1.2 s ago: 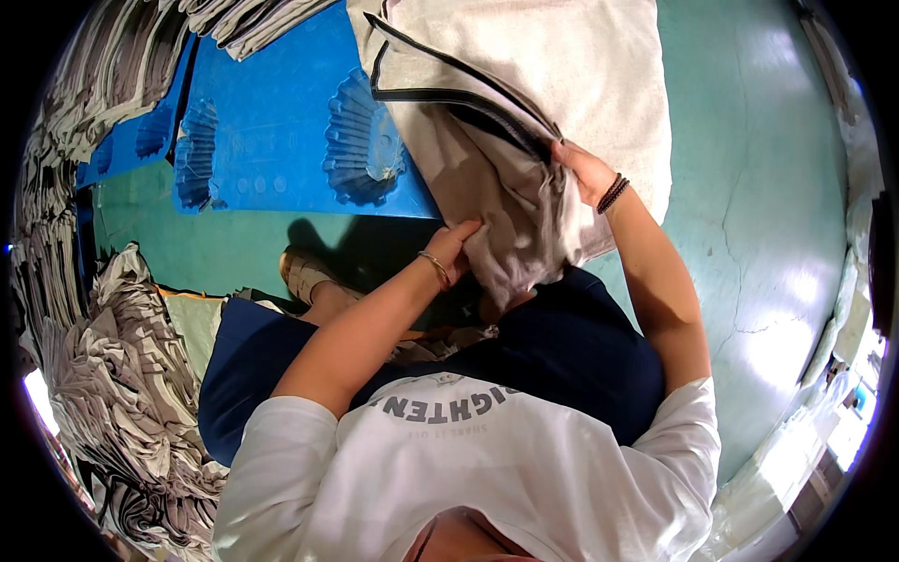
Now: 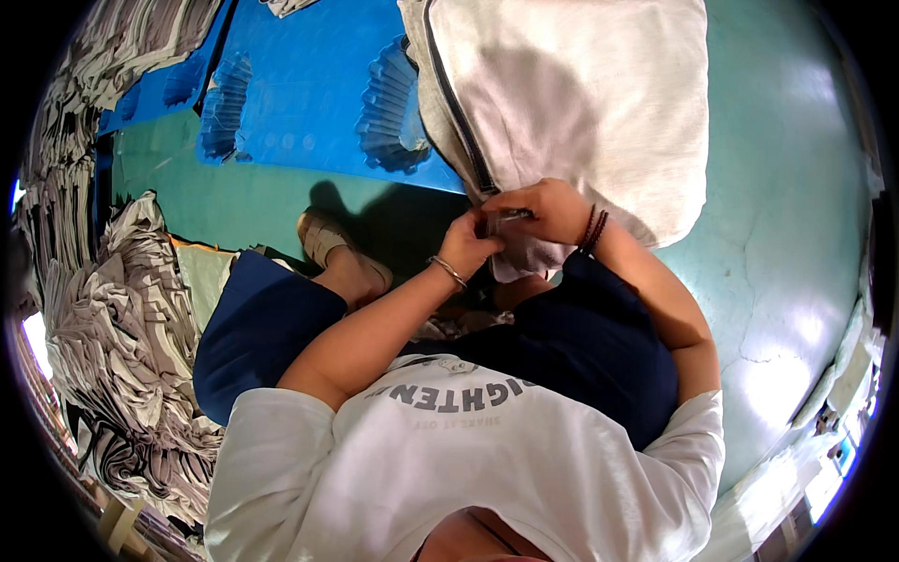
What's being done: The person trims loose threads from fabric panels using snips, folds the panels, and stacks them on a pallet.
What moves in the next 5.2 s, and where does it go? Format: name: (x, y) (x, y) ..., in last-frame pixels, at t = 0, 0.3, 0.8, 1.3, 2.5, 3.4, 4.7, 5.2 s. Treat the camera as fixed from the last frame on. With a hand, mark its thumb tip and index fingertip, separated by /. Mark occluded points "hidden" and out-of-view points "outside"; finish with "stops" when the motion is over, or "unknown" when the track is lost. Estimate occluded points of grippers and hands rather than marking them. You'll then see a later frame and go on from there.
beige fabric panel with black zipper trim: (548, 119) (550, 130) (551, 131) (554, 133) (556, 102) (565, 85) (571, 108) (559, 110)
small dark thread snips: (514, 214) (533, 197) (540, 205) (499, 232) (525, 181) (528, 185) (565, 147) (577, 147)
left hand: (501, 243)/(500, 222) (480, 248)/(477, 225) (508, 243)/(501, 232) (480, 238)/(480, 247) (454, 138)/(435, 115) outside (517, 198)/(529, 179) (464, 182)/(454, 151)
right hand: (513, 225)/(503, 210) (526, 210)/(521, 200) (531, 223)/(519, 212) (513, 240)/(504, 219) (510, 203)/(509, 181) (513, 196)/(504, 185) (553, 150)/(544, 157) (555, 156)/(564, 158)

